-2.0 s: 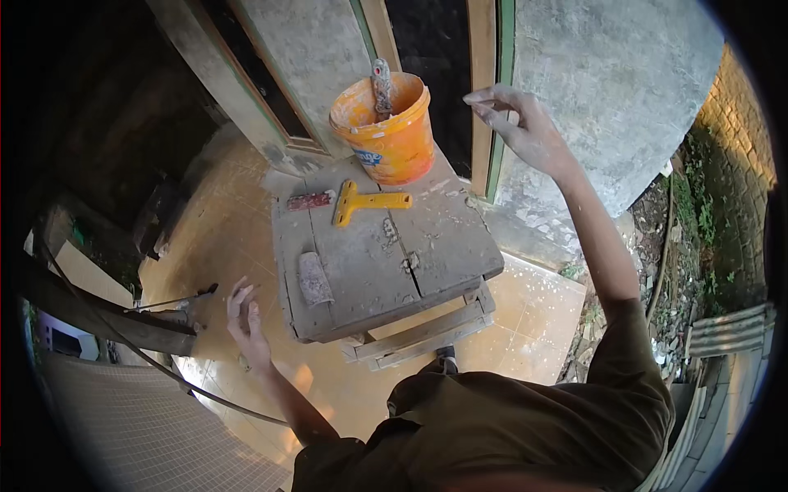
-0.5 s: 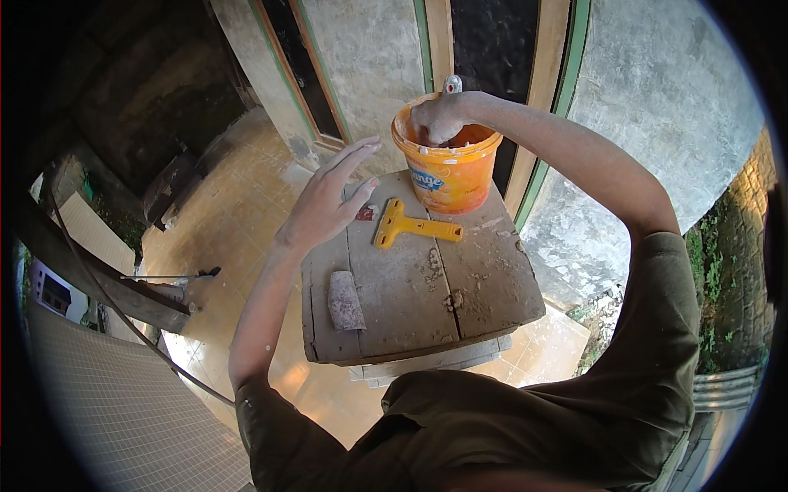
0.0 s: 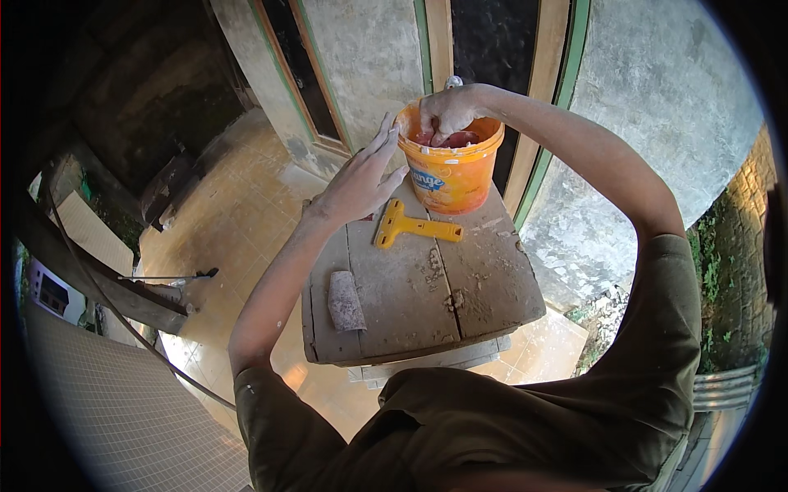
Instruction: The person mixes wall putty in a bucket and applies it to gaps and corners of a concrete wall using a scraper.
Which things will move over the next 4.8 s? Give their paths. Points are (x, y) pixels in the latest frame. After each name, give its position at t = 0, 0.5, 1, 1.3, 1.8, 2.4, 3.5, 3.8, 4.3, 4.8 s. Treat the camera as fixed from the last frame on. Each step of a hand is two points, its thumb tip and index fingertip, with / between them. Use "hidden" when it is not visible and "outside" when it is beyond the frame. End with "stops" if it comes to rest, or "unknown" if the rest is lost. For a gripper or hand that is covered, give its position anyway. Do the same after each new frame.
orange plastic bucket: (449, 156) (449, 156) (449, 156) (448, 153) (451, 158) (451, 154) (465, 177) stops
wide red plastic scraper: (451, 139) (464, 96) (472, 110) (479, 105) (486, 111) (413, 275) (372, 295) stops
putty-covered narrow putty knife: (454, 84) (454, 84) (454, 84) (454, 84) (454, 84) (454, 84) (454, 84) (443, 185) (444, 172) (465, 192)
left hand: (403, 168)/(396, 125) (403, 164)/(392, 124) (391, 102)/(406, 122) (397, 101)/(412, 119) (383, 119)/(401, 133) (392, 108)/(407, 126) (402, 135)/(411, 154) (407, 133)/(410, 160) (414, 129)/(412, 158) (407, 142)/(407, 166)
right hand: (437, 144)/(432, 144) (475, 67)/(467, 68) (485, 86)/(480, 79) (508, 88)/(504, 79) (536, 108)/(528, 98) (466, 304)/(447, 288) (472, 156)/(464, 135) (459, 225)/(470, 197) (475, 197)/(458, 173) (492, 199)/(490, 182)

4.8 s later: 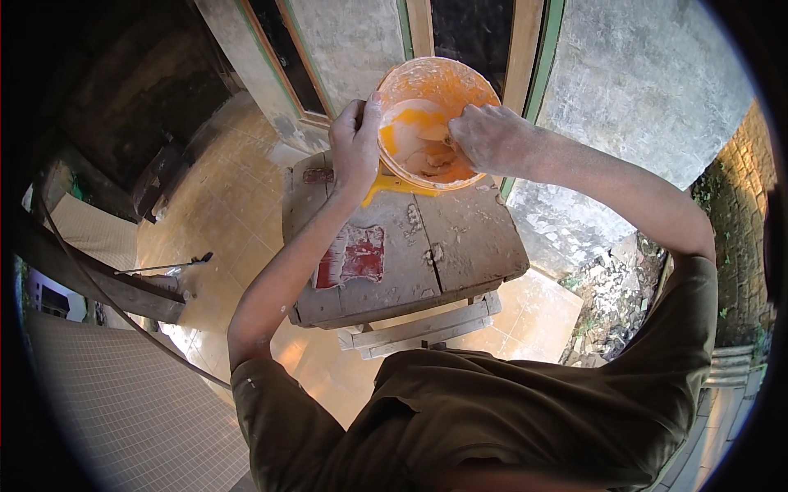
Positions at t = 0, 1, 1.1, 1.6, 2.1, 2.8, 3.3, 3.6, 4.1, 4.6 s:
orange plastic bucket: (437, 124) (468, 149) (466, 145) (471, 141) (449, 137) (470, 144) (473, 150) (474, 147) (490, 140) (490, 145)
putty-covered narrow putty knife: (445, 150) (485, 173) (472, 169) (464, 147) (441, 152) (457, 155) (454, 155) (480, 140) (499, 150) (496, 131)
left hand: (376, 97)/(379, 122) (427, 120)/(413, 143) (420, 116)/(406, 139) (431, 102)/(415, 124) (397, 105)/(385, 128) (434, 111)/(414, 133) (439, 109)/(419, 126) (439, 104)/(419, 123) (468, 99)/(446, 119) (467, 101)/(441, 122)
right hand: (466, 151)/(465, 135) (507, 159)/(505, 157) (486, 173)/(492, 169) (492, 155)/(488, 145) (467, 163)/(463, 151) (483, 167)/(478, 154) (478, 165)/(477, 155) (518, 151)/(510, 141) (515, 171)/(507, 160) (527, 158)/(514, 141)

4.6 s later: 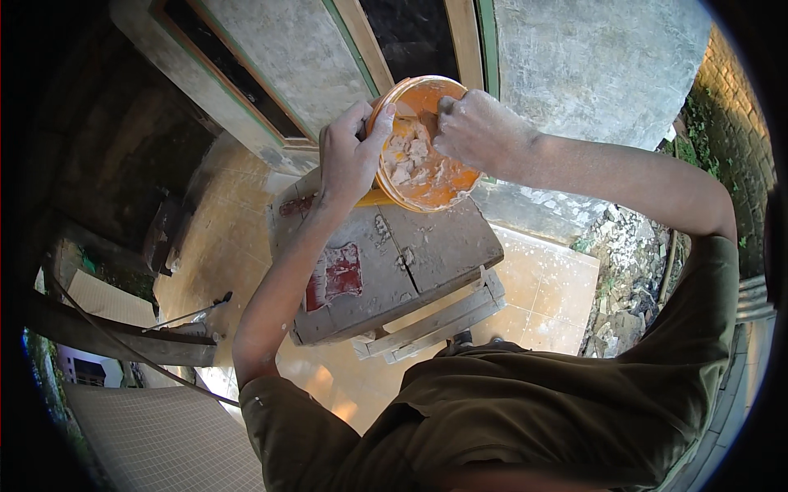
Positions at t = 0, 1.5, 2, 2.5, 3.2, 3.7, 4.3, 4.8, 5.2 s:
orange plastic bucket: (426, 144) (419, 134) (414, 129) (413, 148) (397, 157) (402, 164) (408, 164) (413, 167) (400, 155)
putty-covered narrow putty knife: (436, 125) (427, 143) (414, 148) (402, 168) (408, 155) (409, 160) (407, 165) (392, 164) (398, 163)
left hand: (389, 109)/(373, 136) (380, 103)/(369, 128) (366, 100)/(364, 120) (365, 120)/(358, 139) (341, 132)/(335, 151) (353, 139)/(344, 157) (364, 140)/(350, 157) (373, 147)/(357, 162) (344, 132)/(340, 149)
right hand: (474, 144)/(457, 130) (446, 159)/(441, 134) (437, 165)/(436, 152) (430, 173)/(427, 160) (439, 155)/(428, 153) (450, 161)/(426, 152) (441, 184)/(426, 168) (419, 184)/(409, 168) (432, 180)/(413, 166)

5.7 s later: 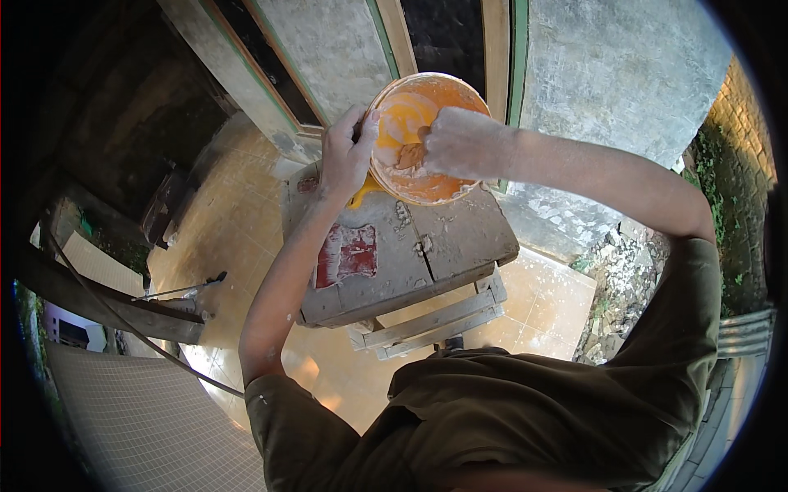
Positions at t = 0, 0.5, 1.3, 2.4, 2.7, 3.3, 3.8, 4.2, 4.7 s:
orange plastic bucket: (428, 139) (431, 144) (431, 153) (410, 117) (391, 115) (381, 123) stops
putty-covered narrow putty knife: (419, 153) (411, 166) (408, 153) (445, 149) (459, 96) (458, 160) (368, 237) (346, 244) (353, 245)
left hand: (376, 115)/(372, 126) (381, 119)/(371, 135) (388, 123)/(374, 137) (349, 95)/(353, 112) (333, 88)/(351, 98) (265, 141)/(283, 159) (407, 319)/(404, 295) (415, 314)/(395, 275) (420, 317)/(387, 271)
right hand: (452, 159)/(442, 151) (459, 184)/(444, 169) (456, 157)/(436, 147) (470, 147)/(474, 142) (494, 102)/(490, 96) (495, 175)/(481, 150) (418, 233)/(410, 208) (396, 238)/(387, 216) (413, 246)/(399, 226)

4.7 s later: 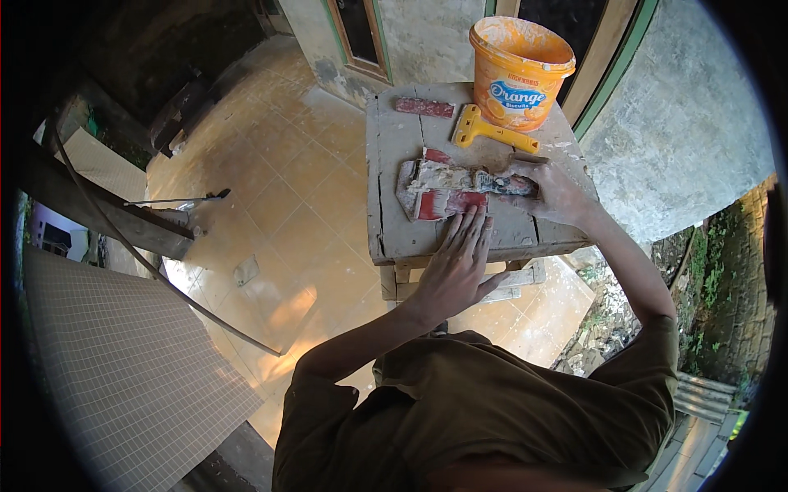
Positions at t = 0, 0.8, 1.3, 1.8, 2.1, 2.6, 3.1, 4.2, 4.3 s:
wide red plastic scraper: (448, 189) (448, 189) (448, 189) (451, 187) (455, 183) (482, 184) (486, 181) (527, 183) (552, 192)
putty-covered narrow putty knife: (475, 181) (567, 56) (508, 31) stops
grey folded sandpaper piece: (406, 186) (406, 186) (406, 186) (406, 186) (406, 186) (437, 174) (428, 174) (419, 190) (422, 177)
left hand: (508, 276)/(487, 220) (498, 273)/(488, 223) (416, 233)/(416, 206) (399, 218)/(387, 194) (395, 223)/(383, 200) (425, 185)/(430, 186) (415, 181)/(419, 186) (409, 195)/(399, 185) (398, 195)/(385, 186)
right hand: (513, 203)/(506, 179) (599, 91)/(603, 60) (567, 76)/(571, 47) (468, 220)/(465, 159) (473, 214)/(470, 151) (495, 225)/(502, 159) (490, 226)/(506, 156) (520, 224)/(562, 164) (540, 236)/(583, 180)

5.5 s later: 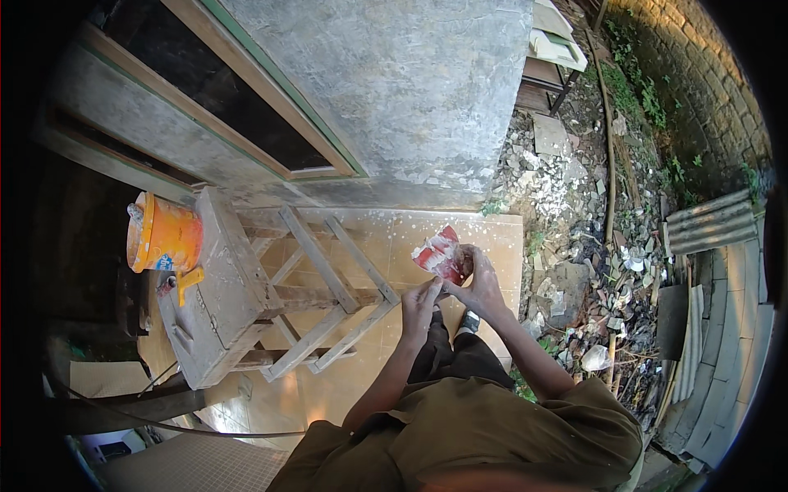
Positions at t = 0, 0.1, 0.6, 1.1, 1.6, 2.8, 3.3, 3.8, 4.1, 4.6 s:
wide red plastic scraper: (442, 257) (438, 251) (430, 205) (438, 204) (465, 187) (467, 191) (472, 171) (467, 180) (466, 190) (459, 186)
left hand: (439, 284)/(444, 279) (436, 275)/(440, 272) (420, 220)/(423, 223) (431, 210)/(433, 216) (452, 197)/(455, 199) (462, 199)/(464, 199) (461, 164)/(472, 174) (468, 185)/(471, 189) (471, 195)/(469, 194) (444, 253)/(445, 259)
right hand: (442, 281)/(464, 251) (440, 276)/(459, 245) (442, 236)/(463, 192) (459, 206)/(455, 212) (472, 197)/(468, 198) (477, 193)/(474, 195) (483, 169)/(478, 169) (487, 192)/(492, 185) (471, 211)/(473, 202) (461, 196)/(464, 195)

